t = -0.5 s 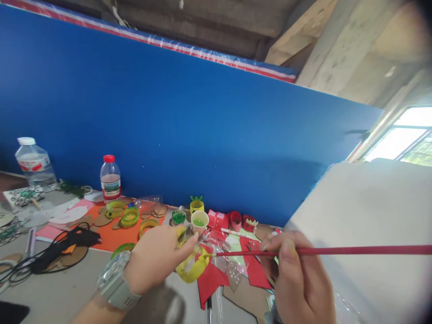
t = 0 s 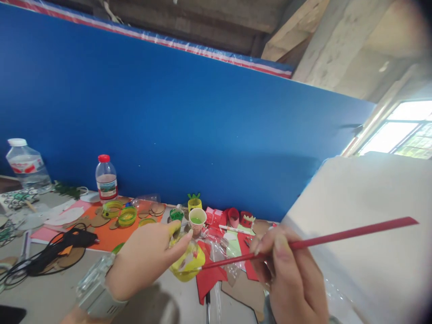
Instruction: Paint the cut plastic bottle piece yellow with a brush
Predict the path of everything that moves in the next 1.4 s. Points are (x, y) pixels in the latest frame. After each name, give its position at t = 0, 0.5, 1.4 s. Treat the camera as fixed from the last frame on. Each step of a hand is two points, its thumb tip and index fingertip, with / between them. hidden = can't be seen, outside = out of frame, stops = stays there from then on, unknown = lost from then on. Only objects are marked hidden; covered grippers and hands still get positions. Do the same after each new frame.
yellow-painted cut plastic bottle piece: (186, 257) (191, 274) (195, 290)
red-handled paintbrush: (294, 246) (301, 240) (296, 254)
left hand: (188, 233)/(176, 243) (197, 242)/(180, 256) (202, 255)/(192, 266)
right hand: (281, 232)/(265, 256) (294, 223)/(282, 247) (302, 226)/(292, 252)

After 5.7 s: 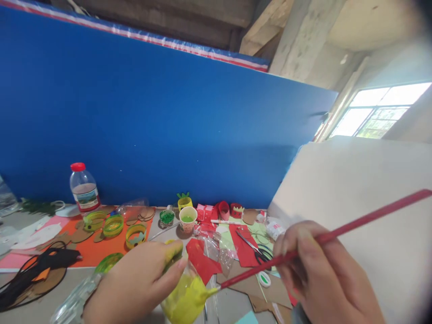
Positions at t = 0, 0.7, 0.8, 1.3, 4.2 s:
red-handled paintbrush: hidden (310, 262) (304, 254) (306, 244) (353, 272)
left hand: (187, 255)/(179, 272) (196, 263)/(198, 270) (196, 265)/(204, 261) (187, 270)/(194, 255) (180, 272)/(181, 275)

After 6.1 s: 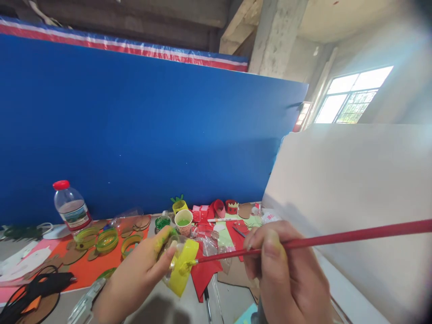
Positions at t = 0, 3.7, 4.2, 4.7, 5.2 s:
yellow-painted cut plastic bottle piece: (179, 263) (171, 269) (170, 272) (174, 276) (175, 290)
red-handled paintbrush: (307, 242) hidden hidden (281, 268) (283, 252)
left hand: (176, 242)/(180, 240) (173, 246)/(166, 254) (172, 248)/(166, 256) (174, 261)/(174, 255) (175, 271)/(181, 253)

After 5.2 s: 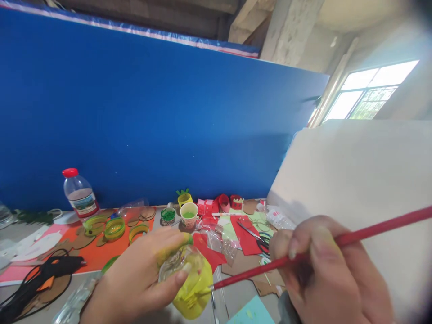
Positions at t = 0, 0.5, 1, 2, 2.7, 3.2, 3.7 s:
yellow-painted cut plastic bottle piece: (187, 280) (188, 285) (198, 290) (206, 293) (209, 293) (213, 295) (213, 295)
red-handled paintbrush: (314, 250) (328, 236) (346, 233) (378, 253) (377, 246) (365, 241) (369, 245)
left hand: (187, 261)/(191, 245) (189, 275)/(198, 246) (190, 296)/(208, 239) (189, 307)/(204, 250) (196, 309)/(213, 251) (202, 314)/(219, 251) (200, 313)/(220, 255)
right hand: (318, 214)/(298, 230) (332, 210)/(319, 236) (353, 207)/(340, 233) (374, 213)/(368, 251) (406, 223)/(364, 253) (403, 219)/(355, 244) (406, 219)/(353, 241)

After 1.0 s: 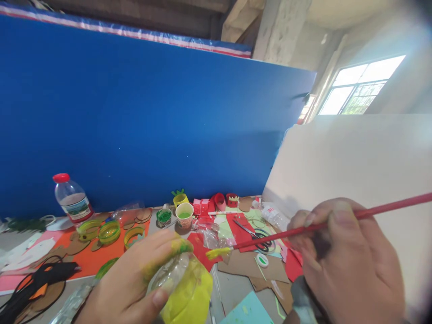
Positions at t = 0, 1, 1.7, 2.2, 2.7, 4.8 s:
yellow-painted cut plastic bottle piece: (182, 289) (193, 291) (196, 291) (198, 293) (198, 293) (202, 294)
red-handled paintbrush: (321, 226) (348, 244) (346, 237) (337, 232) (341, 236) (347, 264)
left hand: (175, 295)/(194, 238) (177, 306)/(192, 249) (183, 307)/(200, 250) (188, 312)/(205, 250) (187, 311)/(206, 253) (186, 315)/(205, 254)
right hand: (327, 201)/(316, 227) (344, 205)/(340, 242) (369, 214)/(336, 244) (369, 210)/(330, 236) (371, 210)/(328, 233) (310, 218)/(342, 250)

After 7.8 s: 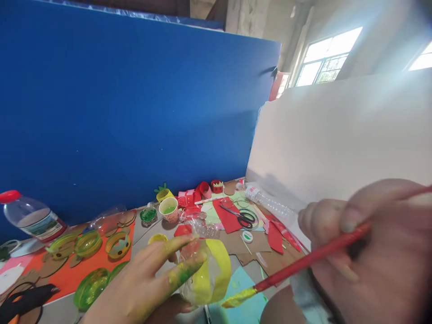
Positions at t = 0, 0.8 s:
yellow-painted cut plastic bottle piece: (204, 271) (214, 287)
red-handled paintbrush: (334, 246) (342, 228)
left hand: (183, 286)/(201, 255) (185, 296)/(215, 272)
right hand: (365, 190)/(356, 232) (360, 177)/(327, 222)

